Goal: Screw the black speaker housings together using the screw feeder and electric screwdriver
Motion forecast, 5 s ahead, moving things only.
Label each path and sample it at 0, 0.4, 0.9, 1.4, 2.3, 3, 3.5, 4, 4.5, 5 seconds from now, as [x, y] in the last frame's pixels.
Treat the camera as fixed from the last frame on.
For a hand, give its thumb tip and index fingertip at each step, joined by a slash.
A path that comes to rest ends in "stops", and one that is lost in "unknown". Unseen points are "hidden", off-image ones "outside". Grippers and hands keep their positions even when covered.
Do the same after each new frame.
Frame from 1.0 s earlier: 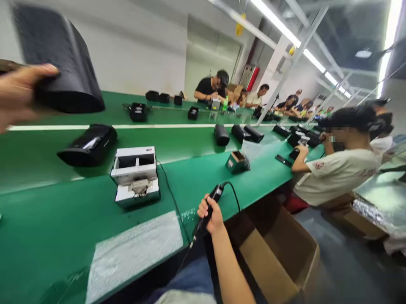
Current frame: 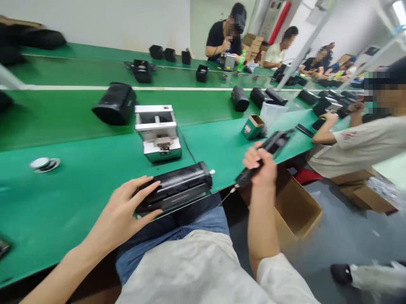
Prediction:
black corded electric screwdriver: [263, 158] [191, 78] [140, 58] [130, 64] [146, 80] [91, 118] [100, 132] [105, 142] [116, 67] [131, 62]
left hand: [159, 205]/[159, 180] [162, 212]/[144, 178] [164, 213]/[142, 177] [165, 213]/[141, 175] [166, 213]/[143, 175] [167, 215]/[143, 176] [173, 221]/[161, 183] [176, 221]/[159, 179] [166, 214]/[150, 179] [165, 213]/[148, 179]
right hand: [254, 147]/[257, 148] [161, 80]/[173, 78] [104, 58]/[134, 79] [93, 61]/[128, 78] [119, 69]/[134, 78] [28, 63]/[63, 70] unknown

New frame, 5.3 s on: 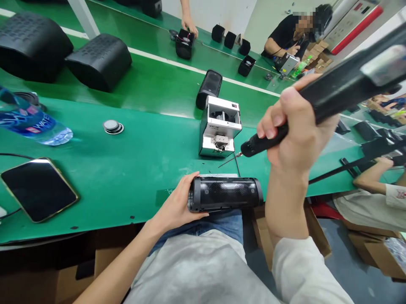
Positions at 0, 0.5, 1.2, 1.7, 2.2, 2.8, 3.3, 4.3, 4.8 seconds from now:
black corded electric screwdriver: [327, 97] [314, 105] [268, 142] [320, 110] [306, 67] [330, 129] [333, 125] [331, 149] [316, 83]
left hand: [206, 211]/[200, 173] [207, 212]/[201, 173] [210, 221]/[203, 178] [206, 213]/[201, 176] [205, 211]/[200, 175] stops
right hand: [281, 78]/[289, 96] [252, 108]/[270, 107] [224, 146]/[234, 148] [286, 89]/[312, 85] [270, 54]/[268, 83] [319, 100]/[343, 103] [309, 109]/[331, 108] [284, 147]/[297, 149] [280, 62]/[282, 87]

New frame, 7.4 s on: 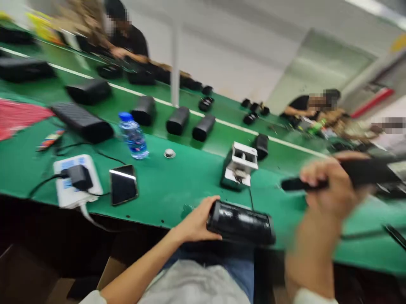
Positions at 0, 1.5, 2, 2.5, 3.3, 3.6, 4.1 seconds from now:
black corded electric screwdriver: hidden hidden [269, 227] [305, 204] [290, 145] [283, 140] [294, 145]

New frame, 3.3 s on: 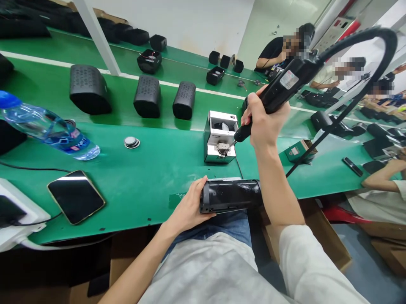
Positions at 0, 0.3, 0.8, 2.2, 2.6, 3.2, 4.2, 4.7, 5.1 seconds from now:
black corded electric screwdriver: [276, 95] [267, 89] [279, 94] hidden hidden [279, 92] [371, 222] [348, 220] [334, 161]
right hand: [253, 90]/[254, 101] [238, 90]/[248, 101] [251, 100]/[259, 99] unknown

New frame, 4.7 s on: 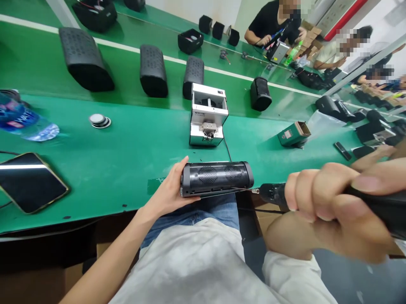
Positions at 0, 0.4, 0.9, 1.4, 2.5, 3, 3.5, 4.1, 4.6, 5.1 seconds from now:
black corded electric screwdriver: [339, 203] [331, 126] [321, 33] [259, 44] [339, 186] [303, 186] [335, 98] [270, 54] outside [386, 189]

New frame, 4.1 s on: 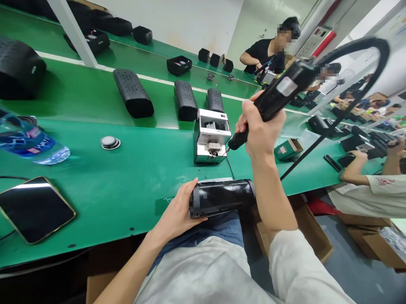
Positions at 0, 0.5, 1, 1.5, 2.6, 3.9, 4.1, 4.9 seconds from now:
black speaker housing: [222, 198] [222, 198] [221, 199] [219, 200] [265, 135] [255, 115] stops
black speaker housing: [215, 101] [215, 101] [215, 101] [215, 101] [215, 101] [237, 97] [258, 81] [219, 182]
black corded electric screwdriver: [273, 101] [391, 215] [372, 207] [349, 205] [281, 189] [270, 187] [277, 186] [357, 165]
left hand: [202, 214]/[198, 178] [203, 211]/[196, 177] [202, 212]/[195, 179] [196, 212]/[194, 184] [259, 148]/[247, 133] [269, 85]/[261, 84] [270, 86]/[260, 93] [203, 200]/[214, 176]
right hand: [245, 92]/[254, 104] [379, 191]/outside [326, 189]/[346, 192] [306, 193]/[317, 199] [285, 180]/[280, 179] [274, 176]/[268, 176] [280, 177]/[274, 178] outside

